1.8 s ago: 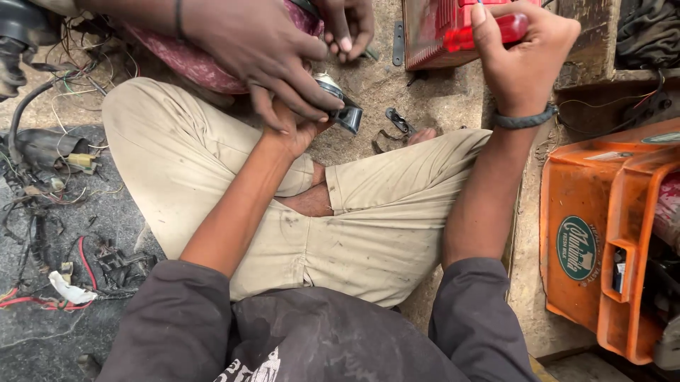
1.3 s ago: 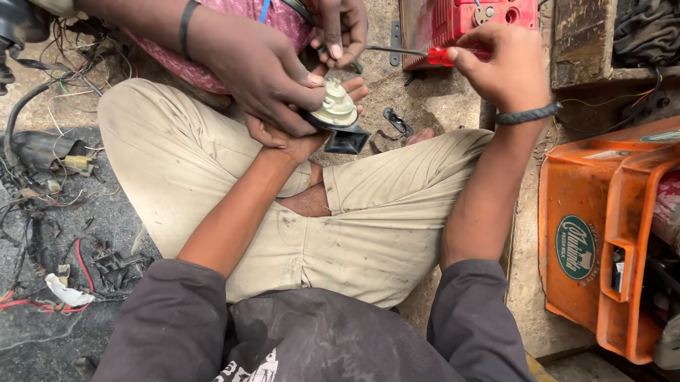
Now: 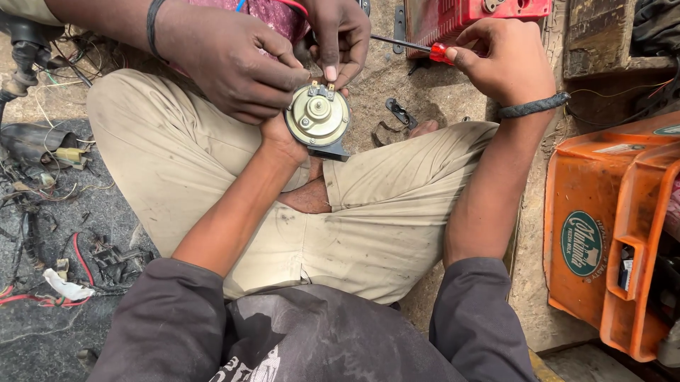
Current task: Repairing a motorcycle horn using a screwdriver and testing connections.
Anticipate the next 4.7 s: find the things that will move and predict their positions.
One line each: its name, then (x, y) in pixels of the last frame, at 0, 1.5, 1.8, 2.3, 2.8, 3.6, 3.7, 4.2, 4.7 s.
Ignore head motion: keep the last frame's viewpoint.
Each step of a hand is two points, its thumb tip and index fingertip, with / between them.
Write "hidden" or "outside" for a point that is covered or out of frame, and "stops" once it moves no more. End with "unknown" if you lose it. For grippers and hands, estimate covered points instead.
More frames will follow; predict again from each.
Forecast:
left hand: (284, 79)/(326, 77) (282, 60)/(315, 59) (289, 55)/(317, 61) (301, 56)/(325, 55) (274, 62)/(316, 65) (274, 56)/(317, 60) (276, 54)/(317, 62) (276, 58)/(318, 62) (267, 64)/(313, 62)
right hand: (449, 53)/(465, 41) (449, 61)/(459, 45) (449, 60)/(459, 49) (449, 60)/(460, 49) (448, 60)/(458, 51) stops

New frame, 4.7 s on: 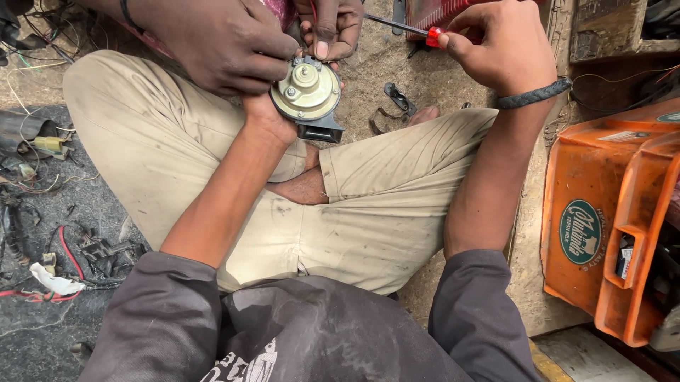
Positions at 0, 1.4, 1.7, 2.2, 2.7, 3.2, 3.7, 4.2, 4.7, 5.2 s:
black and brass motorcycle horn: (306, 92) (350, 67) outside outside outside outside stops
black and brass motorcycle horn: hidden outside outside outside outside (336, 83) (351, 128) (349, 117) (340, 49) (307, 47)
long red-handled screwdriver: (428, 35) (528, 118) (457, 86) outside outside (430, 55) (411, 69) (411, 83) (386, 88) (366, 162)
left hand: (255, 40)/(306, 38) (316, 64)/(356, 57) (308, 69)/(333, 13) (334, 13)/outside (345, 6)/outside (266, 2)/(374, 33) (347, 120)/(384, 114) (303, 96)/(372, 75) (339, 63)/(337, 24) (260, 21)/(323, 20)
right hand: (449, 39)/(459, 28) (496, 128)/(502, 117) (430, 95)/(440, 86) outside outside (380, 83)/(408, 59) (374, 93)/(396, 74) (379, 107)/(383, 69) (360, 71)/(376, 73) (357, 214)/(361, 140)

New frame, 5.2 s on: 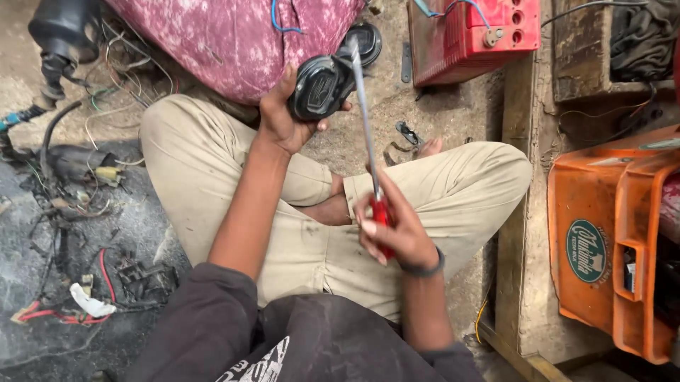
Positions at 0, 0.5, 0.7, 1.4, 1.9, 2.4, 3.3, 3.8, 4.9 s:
black and brass motorcycle horn: (321, 87) (326, 90) (327, 88) (354, 135) (353, 142) (343, 146) (326, 153) stops
long red-handled screwdriver: (374, 180) (350, 195) (353, 191) (415, 202) (406, 190) (354, 192) (332, 188) (214, 205) (249, 239)
left hand: (286, 65)/(335, 65) (299, 73)/(336, 73) (300, 70)/(336, 69) (361, 161)/(352, 111) (372, 154)/(360, 111) (354, 119)/(365, 137) (313, 227)/(331, 231) (146, 307)/(201, 283) (224, 254)/(231, 238)
right hand: (367, 226)/(369, 162) (352, 242)/(352, 191) (354, 239)/(355, 191) (395, 233)/(410, 206) (396, 225)/(406, 199) (346, 214)/(343, 196) (333, 243)/(342, 217) (320, 227)/(331, 205) (294, 246)/(277, 212)

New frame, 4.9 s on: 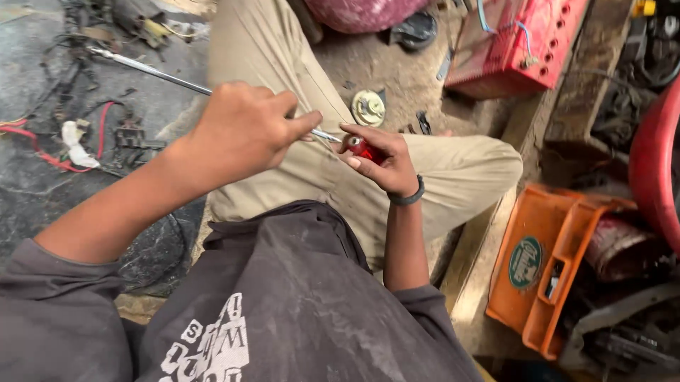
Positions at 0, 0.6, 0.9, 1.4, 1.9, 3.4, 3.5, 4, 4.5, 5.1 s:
black and brass motorcycle horn: (369, 107) (369, 107) (369, 107) (369, 107) (369, 107) (369, 122) (371, 119) (405, 85) (398, 88) (396, 90)
long red-handled screwdriver: (319, 134) (349, 152) (354, 151) (354, 161) (364, 165) (466, 164) (468, 162) (444, 188) (392, 176) (392, 176)
left hand: (301, 133)/(315, 120) (328, 148)/(321, 147) (347, 158)/(342, 144) (332, 150)/(337, 142) (325, 126)/(309, 115) (366, 152)/(367, 96) (366, 145)/(364, 105) (391, 59)/(406, 71) (393, 59)/(403, 74) (395, 62)/(402, 78)
right hand: (349, 159)/(344, 124) (359, 171)/(359, 147) (362, 171)/(368, 144) (356, 176)/(364, 161) (375, 191)/(387, 164) (454, 179)/(466, 176) (454, 178)/(466, 176) (437, 207)/(442, 200) (389, 216)/(395, 192) (389, 216)/(396, 191)

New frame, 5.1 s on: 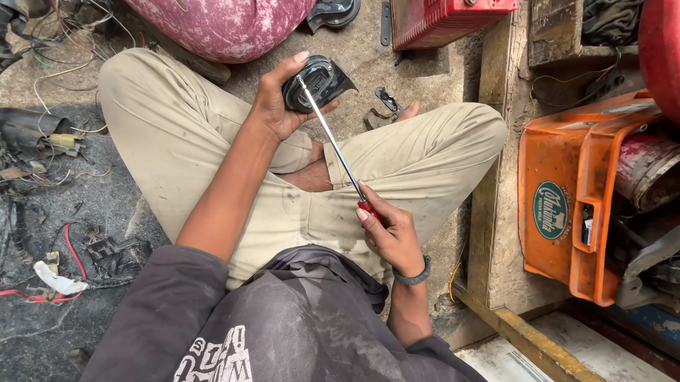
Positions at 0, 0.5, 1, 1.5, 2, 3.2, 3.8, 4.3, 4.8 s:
black and brass motorcycle horn: (314, 84) (324, 87) (334, 100) (359, 230) (333, 165) (281, 109) (292, 104) (299, 109) (298, 106)
long red-handled screwdriver: (350, 173) (358, 196) (365, 215) (378, 240) (392, 268) (343, 206) (349, 204) (339, 213) (333, 198)
left hand: (300, 55)/(321, 64) (311, 93)/(333, 71) (338, 128)/(350, 81) (372, 279)/(371, 122) (357, 200)/(294, 63) (271, 81)/(285, 87) (278, 99)/(291, 80) (280, 107)/(307, 82) (284, 89)/(299, 90)
right hand: (360, 216)/(360, 186) (389, 229)/(367, 208) (390, 253)/(371, 229) (391, 300)/(388, 278) (384, 275)/(390, 256) (362, 256)/(367, 221) (386, 234)/(357, 227) (367, 249)/(350, 258) (338, 238)/(334, 233)

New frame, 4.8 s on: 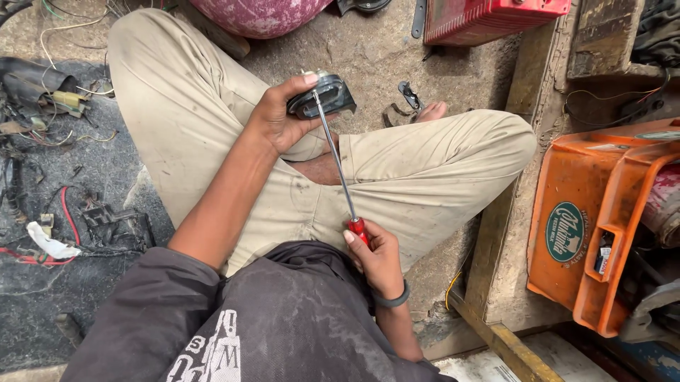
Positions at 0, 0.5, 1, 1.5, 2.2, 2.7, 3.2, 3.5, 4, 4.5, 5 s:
black and brass motorcycle horn: (321, 95) (320, 93) (315, 90) (311, 82) (320, 115) (341, 134) (350, 131) (346, 131) (347, 133) (346, 134) (356, 133)
long red-handled screwdriver: (346, 194) (363, 182) (362, 178) (379, 191) (441, 178) (417, 145) (400, 164) (376, 177) (368, 170) (365, 172) (422, 156)
left hand: (309, 77)/(324, 79) (307, 70)/(321, 74) (299, 69)/(309, 73) (343, 97)/(283, 43) (290, 97)/(323, 94) (323, 126)/(341, 110) (336, 110)/(356, 116) (322, 100)/(353, 115) (324, 102)/(347, 114) (324, 105)/(344, 116) (333, 120)/(356, 117)
right hand: (347, 236)/(343, 231) (375, 222)/(387, 205) (375, 216)/(390, 201) (390, 227)/(402, 216) (400, 224)/(403, 204) (365, 170)/(385, 171) (370, 160)/(380, 171) (364, 167)/(374, 175) (364, 169)/(374, 167) (366, 173)/(373, 167) (385, 157)/(394, 165)

